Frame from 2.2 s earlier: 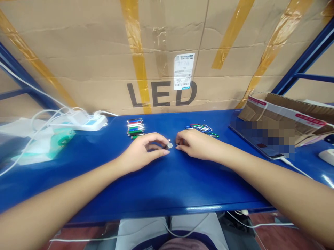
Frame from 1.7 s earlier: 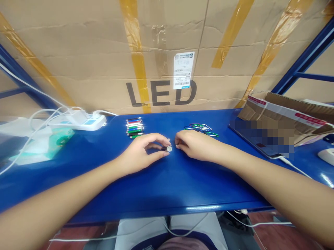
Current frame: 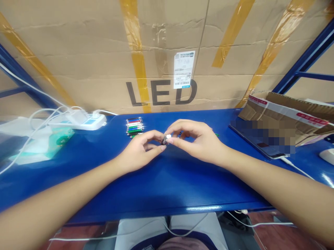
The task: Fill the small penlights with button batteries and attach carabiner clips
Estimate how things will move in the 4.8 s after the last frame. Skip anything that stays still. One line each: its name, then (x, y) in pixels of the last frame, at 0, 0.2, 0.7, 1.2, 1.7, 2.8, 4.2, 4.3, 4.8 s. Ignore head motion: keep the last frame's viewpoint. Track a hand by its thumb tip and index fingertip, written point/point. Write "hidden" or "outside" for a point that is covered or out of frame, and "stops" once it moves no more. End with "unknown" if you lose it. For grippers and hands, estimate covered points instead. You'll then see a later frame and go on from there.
black penlight: (162, 142) (162, 143) (162, 144) (162, 144) (158, 137) (161, 141) (157, 139) stops
silver button battery: (169, 137) (167, 140) (166, 143) (166, 143) hidden hidden hidden hidden hidden
silver button battery: hidden hidden hidden hidden hidden (169, 134) (163, 140) stops
left hand: (167, 147)/(167, 142) (167, 148)/(168, 143) (167, 149)/(169, 144) (167, 149)/(168, 144) (163, 141)/(162, 136) (165, 145)/(165, 141) (164, 142)/(162, 139) stops
right hand: (168, 139)/(166, 138) (168, 143)/(164, 141) (167, 146)/(164, 143) (168, 146)/(162, 139) (174, 142)/(168, 141) (171, 136)/(166, 136) (168, 142)/(165, 131) (168, 144)/(163, 134) (170, 145)/(170, 145)

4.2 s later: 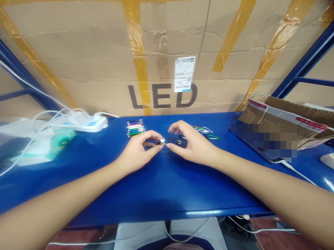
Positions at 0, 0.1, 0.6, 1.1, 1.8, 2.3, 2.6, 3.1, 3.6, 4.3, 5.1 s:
penlight end cap with ring: (179, 142) (179, 142) (179, 142) (179, 142) (179, 142) (178, 143) (173, 146) hidden hidden (173, 147) (170, 137)
right hand: (169, 145)/(166, 134) (169, 147)/(164, 137) (171, 148)/(171, 148) (170, 141)/(168, 142) (173, 148)/(167, 136) (180, 143)/(181, 143) (177, 148)/(177, 147) (177, 140)/(171, 137) (186, 141)/(181, 136) (174, 146)/(168, 148) (169, 135)/(171, 136)

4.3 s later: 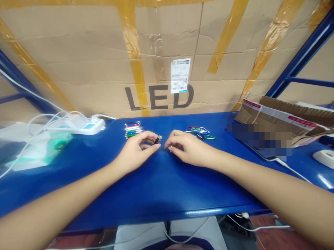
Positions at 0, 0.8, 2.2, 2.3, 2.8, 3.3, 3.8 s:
black penlight: (157, 141) (161, 143) (159, 151) (158, 147) (158, 145) stops
penlight end cap with ring: (170, 148) (166, 138) (167, 150) (166, 146) (164, 144) stops
left hand: (161, 145)/(159, 140) (165, 149)/(165, 143) (166, 150)/(169, 157) (162, 149)/(168, 150) (163, 144)/(165, 150) (163, 147)/(169, 147) (160, 147)/(166, 144)
right hand: (171, 147)/(165, 149) (165, 137)/(167, 137) (167, 153)/(176, 156) (163, 149)/(173, 153) (164, 141)/(172, 149) (164, 141)/(174, 153) (163, 133)/(171, 152)

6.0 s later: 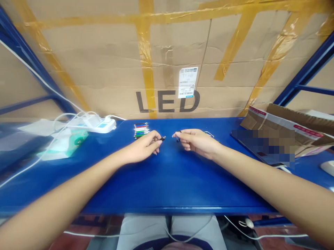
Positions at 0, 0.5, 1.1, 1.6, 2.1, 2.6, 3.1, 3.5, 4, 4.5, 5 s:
black penlight: (159, 140) (159, 142) (156, 145) (156, 145) (157, 145) (162, 149) (166, 147) (161, 142) (168, 132) (171, 122) (173, 122)
penlight end cap with ring: (163, 138) (164, 140) (161, 142) (161, 142) (161, 142) (170, 146) (172, 143) (169, 140) hidden hidden hidden
black carabiner clip: (177, 137) (171, 148) (171, 150) (171, 151) (173, 149) (175, 141) (175, 141) (174, 138) (171, 123) (181, 122) (183, 122)
left hand: (163, 142)/(161, 143) (172, 146)/(161, 152) (170, 147)/(166, 154) (171, 146)/(166, 155) (173, 147)/(168, 154) (175, 153)/(172, 156) (175, 145)/(174, 152) (169, 144)/(170, 144) (151, 140)/(152, 138) (145, 140)/(146, 139) (149, 141)/(149, 142)
right hand: (173, 134)/(174, 137) (164, 152)/(172, 149) (170, 154)/(176, 158) (172, 156)/(178, 160) (172, 154)/(178, 157) (177, 145)/(181, 150) (176, 144)/(180, 147) (176, 139)/(181, 147) (171, 120)/(174, 126) (181, 122)/(184, 119) (196, 140)/(197, 140)

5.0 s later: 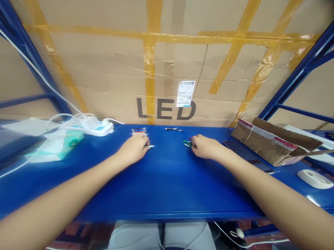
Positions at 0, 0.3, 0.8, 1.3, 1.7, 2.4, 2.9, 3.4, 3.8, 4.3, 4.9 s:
green penlight: (148, 147) (161, 147) (163, 143) (159, 146) (156, 148) (162, 149) (164, 146) (164, 147) (166, 149) (174, 150) (174, 149)
black carabiner clip: hidden (190, 142) (173, 149) (172, 150) (177, 151) (181, 152) (174, 150) (172, 153) (173, 154) (175, 146) (175, 148)
left hand: (149, 146)/(149, 147) (163, 148)/(161, 148) (172, 148)/(167, 151) (168, 148)/(168, 153) (163, 149)/(162, 153) (166, 152)/(164, 156) (172, 147)/(168, 154) (171, 148)/(167, 156) (172, 151)/(169, 160) (175, 153)/(172, 162) (178, 150)/(173, 157)
right hand: (193, 147)/(194, 146) (193, 141)/(192, 143) (171, 150)/(172, 145) (173, 152)/(179, 160) (176, 151)/(183, 157) (196, 149)/(192, 150) (178, 154)/(178, 156) (173, 157)/(178, 158) (173, 157)/(176, 157) (177, 149)/(181, 149) (176, 151)/(180, 151)

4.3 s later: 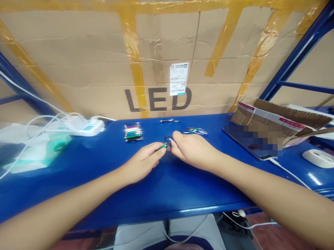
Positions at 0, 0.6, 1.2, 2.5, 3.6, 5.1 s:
green penlight: (161, 147) (161, 146) (161, 147) (152, 144) (149, 145) (159, 144)
black carabiner clip: (169, 140) (168, 142) (175, 144) (173, 145) hidden hidden
green carabiner clip: (179, 134) (179, 134) (179, 134) (176, 135) (164, 146) (167, 139)
left hand: (167, 148)/(166, 158) (170, 144)/(167, 153) (169, 147)/(169, 155) (163, 143)/(161, 146) (161, 142)/(155, 151) (166, 141)/(166, 152)
right hand: (171, 142)/(176, 143) (170, 145)/(174, 144) (178, 140)/(183, 142) (177, 136)/(178, 135) (164, 152)/(171, 157) (169, 144)/(173, 145)

